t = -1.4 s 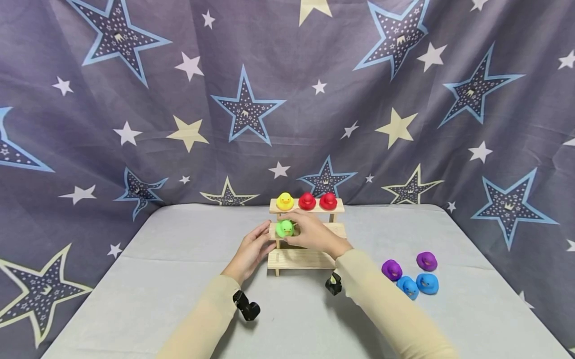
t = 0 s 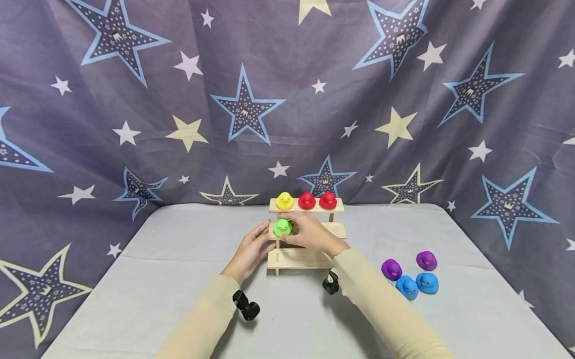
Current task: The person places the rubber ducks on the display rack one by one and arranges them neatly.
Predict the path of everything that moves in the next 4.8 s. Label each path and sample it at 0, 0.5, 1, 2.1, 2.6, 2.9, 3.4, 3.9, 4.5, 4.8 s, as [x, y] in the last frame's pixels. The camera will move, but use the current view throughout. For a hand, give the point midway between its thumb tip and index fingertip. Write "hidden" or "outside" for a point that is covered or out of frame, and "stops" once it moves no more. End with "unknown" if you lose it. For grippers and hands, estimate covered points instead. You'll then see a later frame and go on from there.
right hand: [275, 227] [284, 228] [301, 232] [354, 242] [366, 253] [372, 259] [377, 269] [376, 271] [377, 270] [377, 265]

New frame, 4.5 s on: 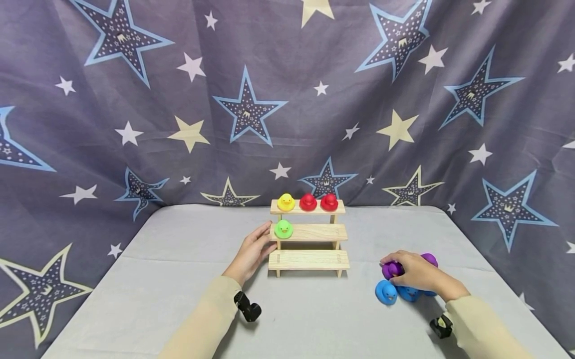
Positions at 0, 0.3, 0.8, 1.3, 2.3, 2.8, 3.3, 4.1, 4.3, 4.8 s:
purple rubber duck: [393, 270] [392, 265] [390, 255] [372, 245] [322, 234] [312, 231] stops
right hand: [378, 272] [378, 267] [375, 255] [357, 246] [310, 235] [302, 231] [301, 231] [300, 229] [299, 228] [306, 230]

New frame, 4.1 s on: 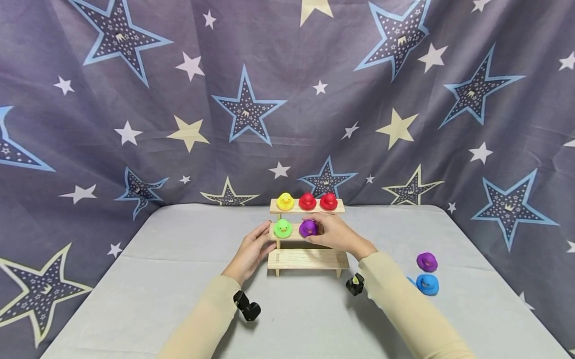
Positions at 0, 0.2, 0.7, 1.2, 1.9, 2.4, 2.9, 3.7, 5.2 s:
right hand: [299, 228] [299, 228] [306, 229] [322, 234] [350, 244] [359, 254] [365, 273] [370, 292] [371, 287]

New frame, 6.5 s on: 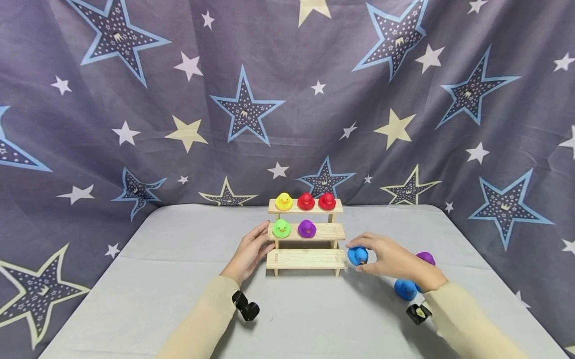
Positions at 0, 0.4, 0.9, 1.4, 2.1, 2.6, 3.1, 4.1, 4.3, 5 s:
blue rubber duck: [358, 256] [342, 242] [335, 232] stops
right hand: [345, 255] [332, 243] [324, 231] [321, 229] [323, 228] [324, 229] [333, 227] [368, 247] [373, 253] [385, 280]

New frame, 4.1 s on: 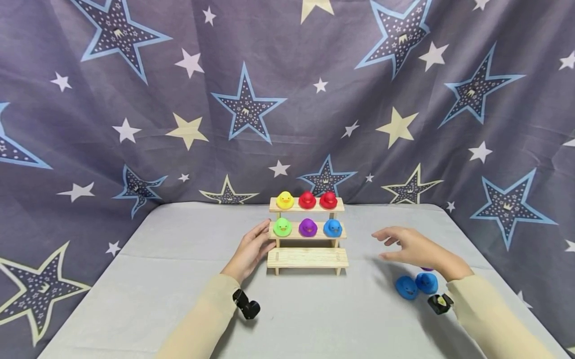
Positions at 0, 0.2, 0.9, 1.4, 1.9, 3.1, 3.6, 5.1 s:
blue rubber duck: [406, 287] [406, 287] [406, 287] [407, 287] [406, 286] [401, 273] [377, 266] [290, 259]
right hand: [370, 246] [375, 253] [387, 279] [389, 288] [390, 288] [385, 273] [362, 268] [278, 260]

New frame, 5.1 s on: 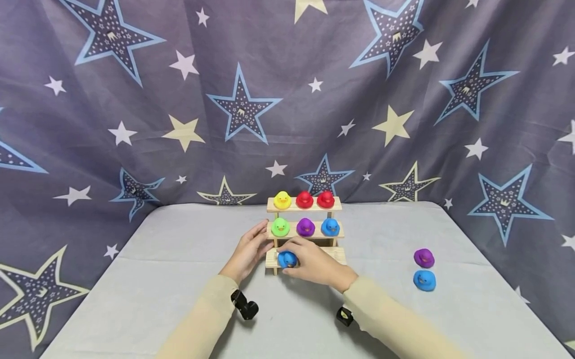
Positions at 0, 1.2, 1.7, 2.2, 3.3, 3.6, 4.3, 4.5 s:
right hand: [275, 260] [269, 255] [271, 254] [283, 252] [334, 252] [356, 250] [394, 255] [400, 260]

